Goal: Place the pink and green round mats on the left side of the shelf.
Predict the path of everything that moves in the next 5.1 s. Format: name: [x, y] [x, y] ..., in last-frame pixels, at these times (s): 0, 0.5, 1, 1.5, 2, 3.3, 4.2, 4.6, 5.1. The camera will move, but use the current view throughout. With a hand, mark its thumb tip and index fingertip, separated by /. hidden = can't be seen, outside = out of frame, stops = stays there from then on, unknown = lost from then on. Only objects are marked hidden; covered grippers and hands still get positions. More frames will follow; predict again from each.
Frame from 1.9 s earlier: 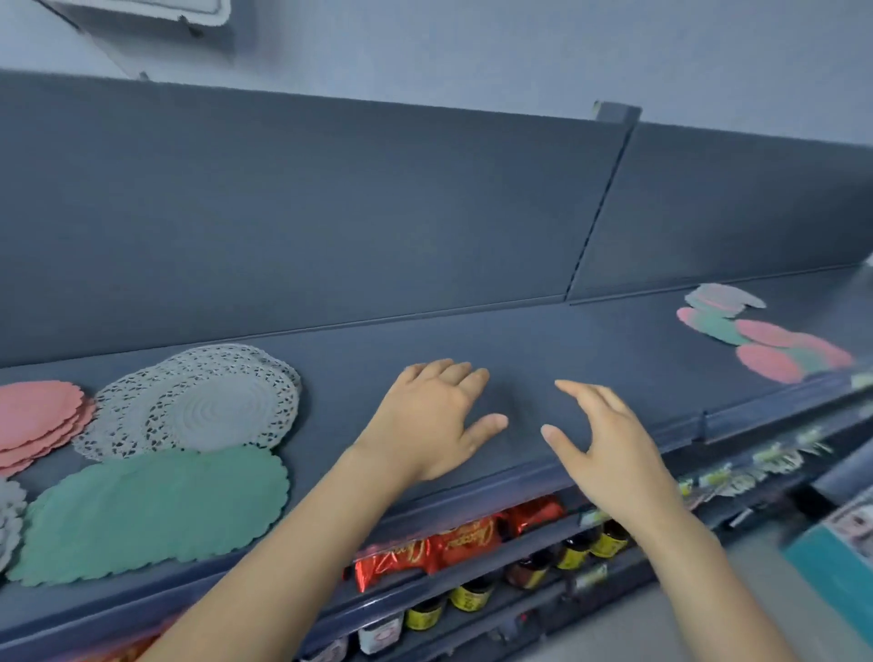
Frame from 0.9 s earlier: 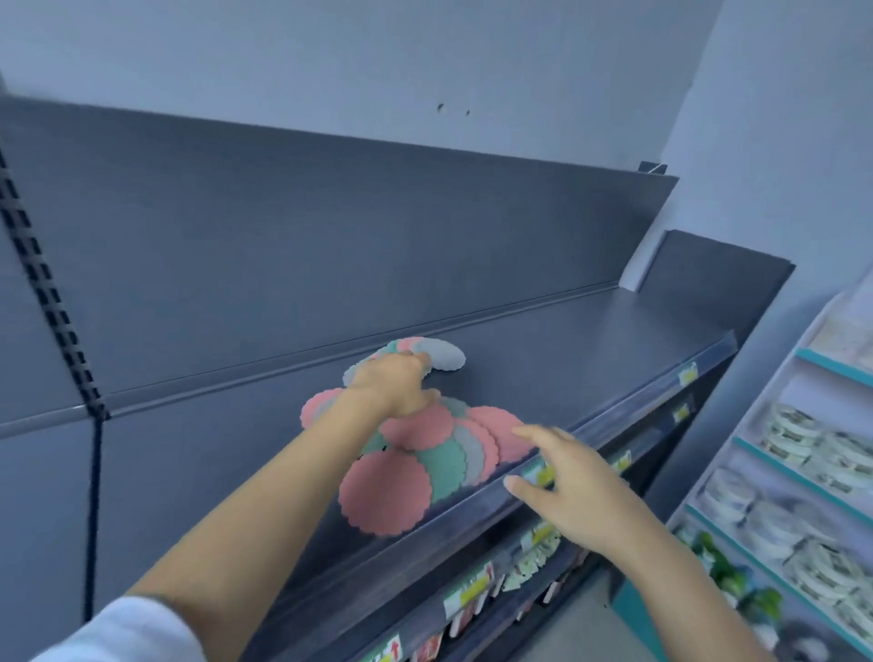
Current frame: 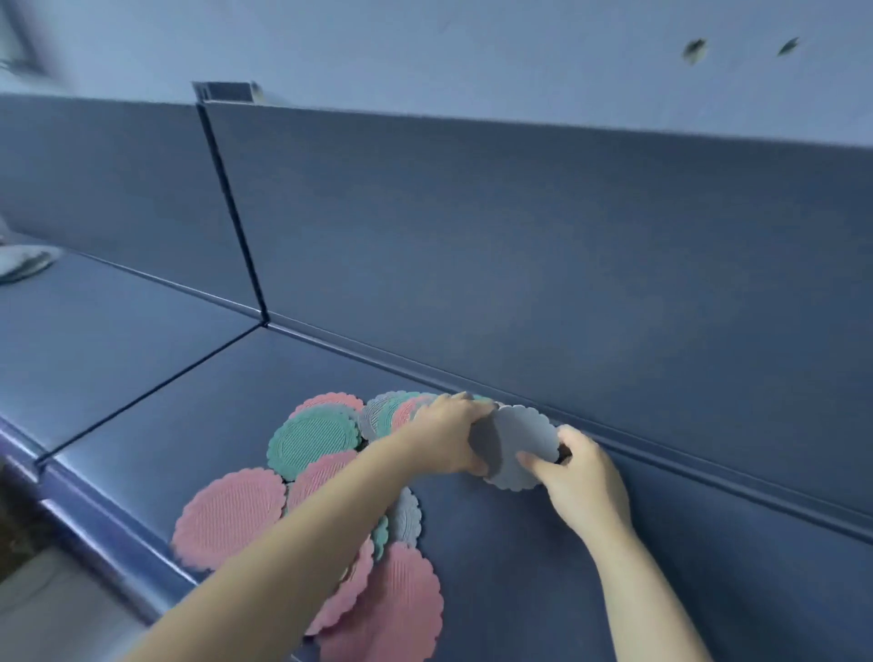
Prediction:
gray scalloped round mat: [516, 446] [572, 419] [529, 413] outside outside outside outside outside outside
pink scalloped round mat: [485, 426] [496, 434] [396, 397] outside outside outside outside stops
left hand: [489, 471]/[489, 423] [493, 442]/[465, 403] [374, 409]/[364, 390] outside outside outside outside outside outside
right hand: [522, 452]/[542, 462] [581, 431]/[587, 411] [532, 427]/[533, 407] outside outside outside/[2, 202] outside outside outside

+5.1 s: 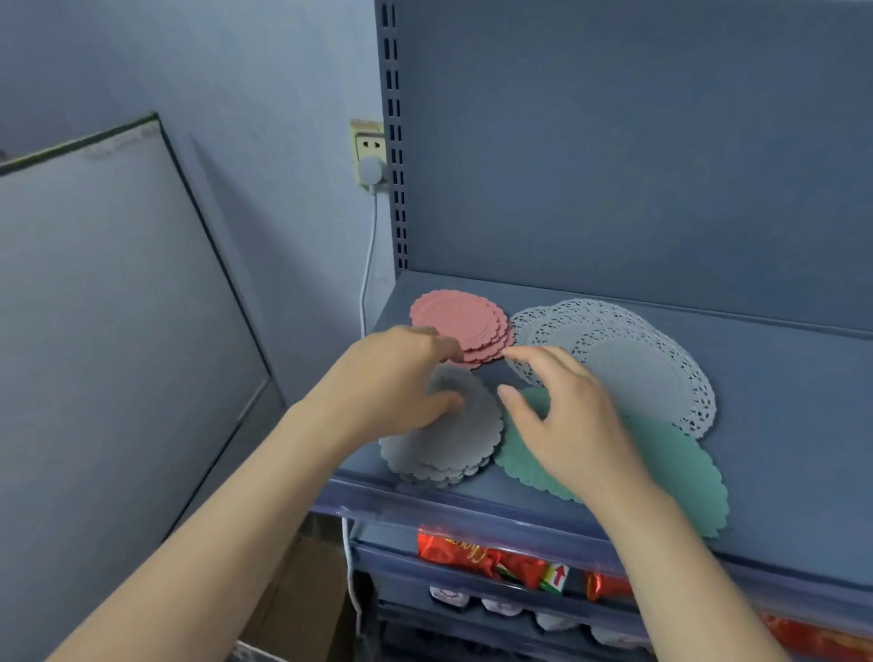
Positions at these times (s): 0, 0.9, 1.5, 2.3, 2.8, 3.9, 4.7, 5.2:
gray scalloped round mat: hidden hidden hidden outside outside outside [461, 464] [445, 434]
green scalloped round mat: hidden outside outside outside outside outside [637, 428] [685, 481]
left hand: [462, 390]/[462, 355] outside outside outside outside outside [554, 372]/[524, 349] [720, 481]/[713, 400]

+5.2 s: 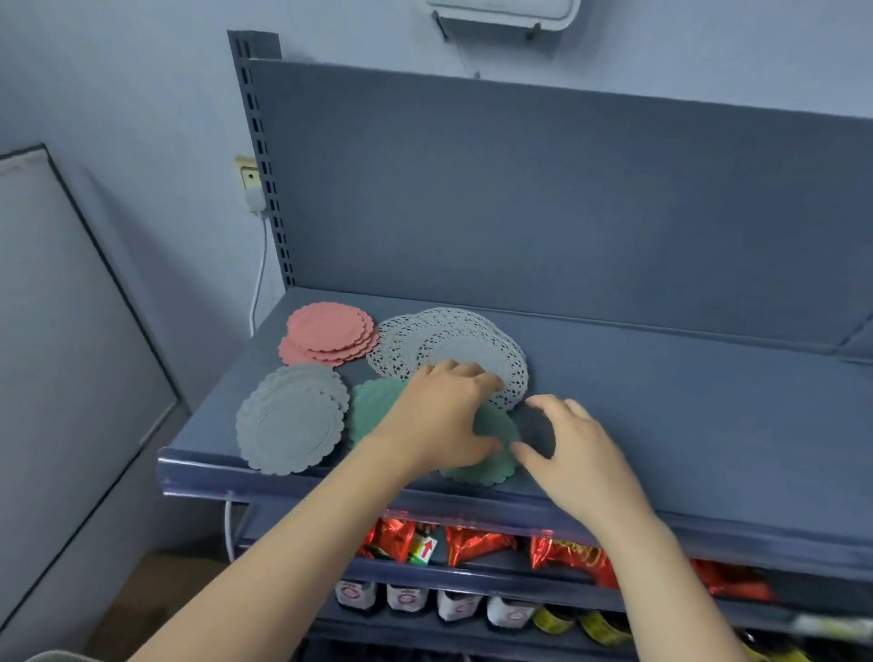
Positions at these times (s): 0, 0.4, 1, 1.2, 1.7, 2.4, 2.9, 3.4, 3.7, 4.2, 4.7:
pink scalloped round mat: outside outside outside outside outside outside outside outside [452, 395] [337, 329] [338, 336]
pink scalloped round mat: outside outside outside outside outside outside outside [724, 496] [520, 347] [374, 287] [372, 315]
left hand: [503, 436]/[505, 376] outside outside outside outside outside outside outside [423, 422]/[380, 394] [322, 325]/[305, 301] [412, 297]/[401, 275]
right hand: [511, 436]/[524, 395] outside outside outside outside outside outside [718, 469]/[709, 437] [516, 331]/[514, 300] [388, 273]/[394, 258] [433, 305]/[433, 284]

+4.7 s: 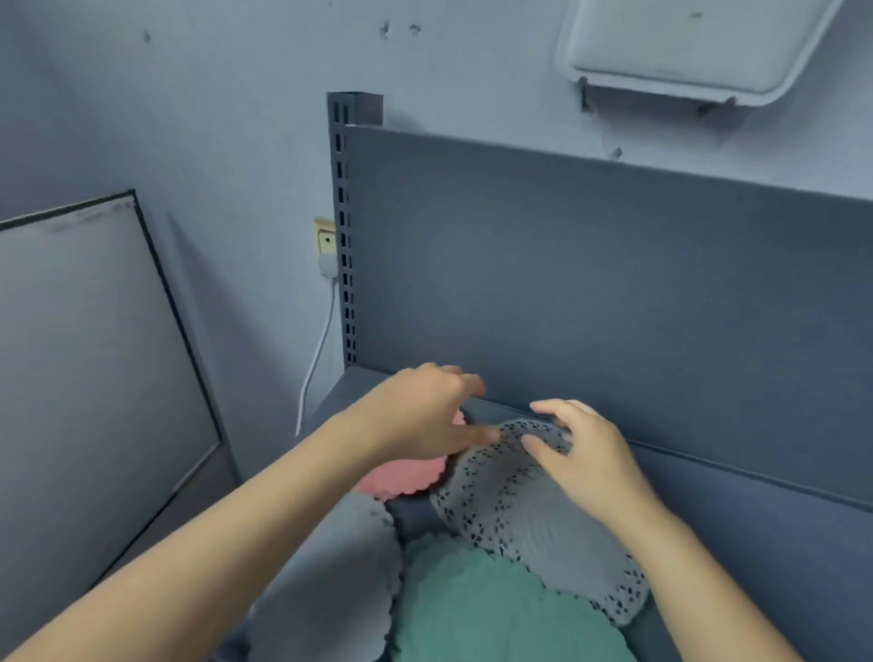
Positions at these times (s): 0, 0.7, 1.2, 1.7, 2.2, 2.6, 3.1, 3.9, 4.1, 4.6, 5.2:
green scalloped round mat: outside outside outside outside outside hidden outside [457, 624] hidden hidden hidden
green scalloped round mat: outside outside outside outside outside hidden outside [538, 646] [541, 661] stops
left hand: [500, 431]/[485, 387] outside outside outside unknown
right hand: [523, 434]/[524, 401] outside outside outside outside unknown

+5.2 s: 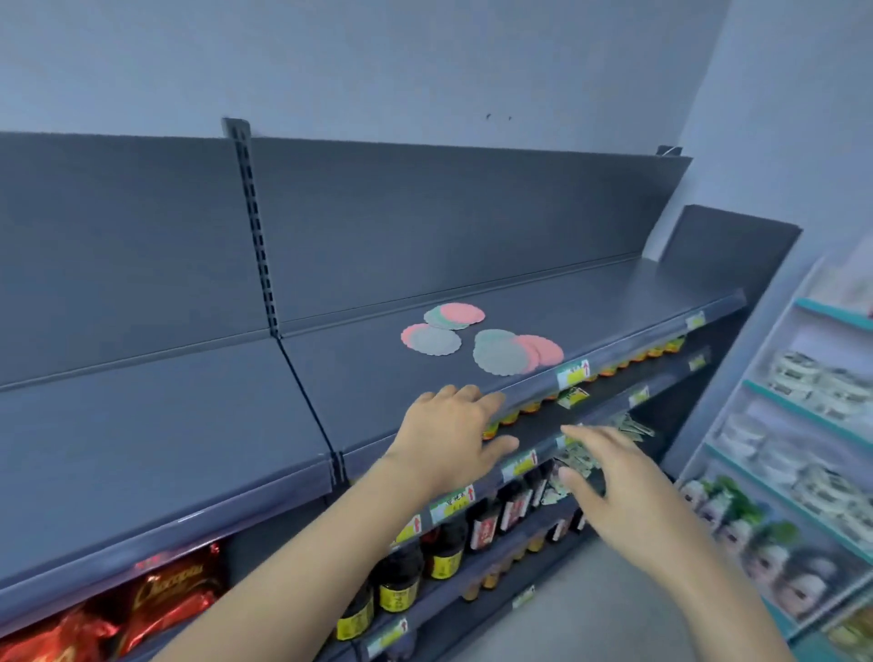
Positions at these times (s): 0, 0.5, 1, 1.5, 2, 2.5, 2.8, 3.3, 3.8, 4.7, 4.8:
gray scalloped round mat: [501, 355] [501, 355] [504, 354] [471, 343] outside outside hidden outside stops
pink scalloped round mat: [527, 354] [527, 354] [529, 350] [497, 320] [202, 500] outside outside outside outside stops
left hand: [516, 433]/[503, 392] [505, 357]/[493, 335] [508, 359]/[486, 337] [464, 341]/[450, 330] outside unknown
right hand: [560, 462]/[555, 414] [539, 350]/[528, 327] [522, 358]/[525, 338] [495, 314]/[501, 310] [230, 473]/[201, 441] outside outside outside outside [481, 398]/[482, 367] [489, 375]/[489, 347]

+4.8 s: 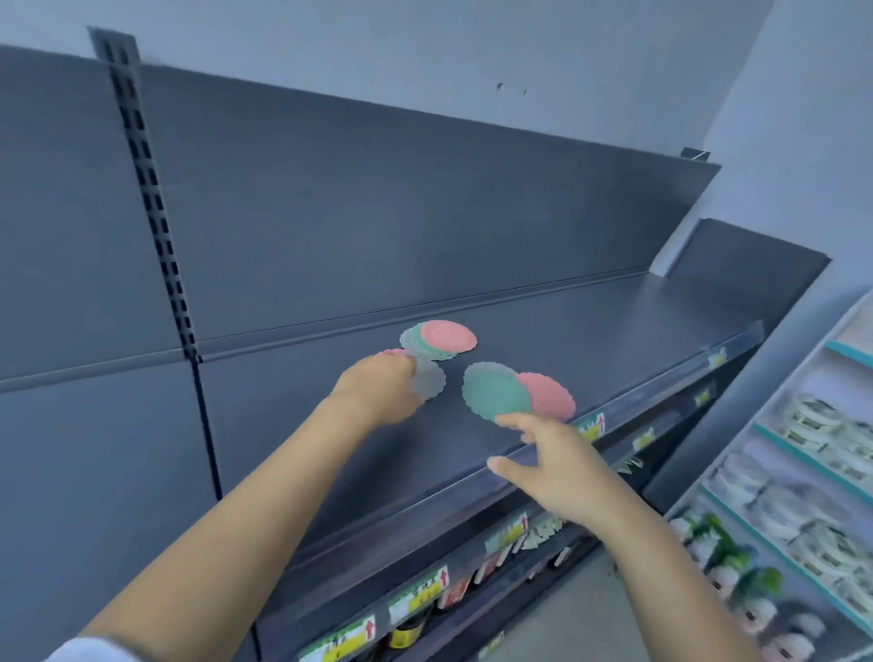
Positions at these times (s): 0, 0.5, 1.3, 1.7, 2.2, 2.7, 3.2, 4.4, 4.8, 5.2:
gray scalloped round mat: [424, 378] [412, 381] outside hidden hidden hidden hidden hidden hidden hidden
green scalloped round mat: [496, 393] [496, 397] [385, 519] outside hidden hidden hidden hidden hidden hidden
gray scalloped round mat: [484, 369] [484, 369] [484, 369] [484, 369] [484, 369] [484, 369] [484, 369] [484, 369] [484, 369] [501, 379]
left hand: [420, 397]/[412, 378] [437, 388]/[392, 360] outside unknown
right hand: [488, 456]/[489, 408] [489, 409]/[480, 368] [386, 499]/[359, 465] outside unknown

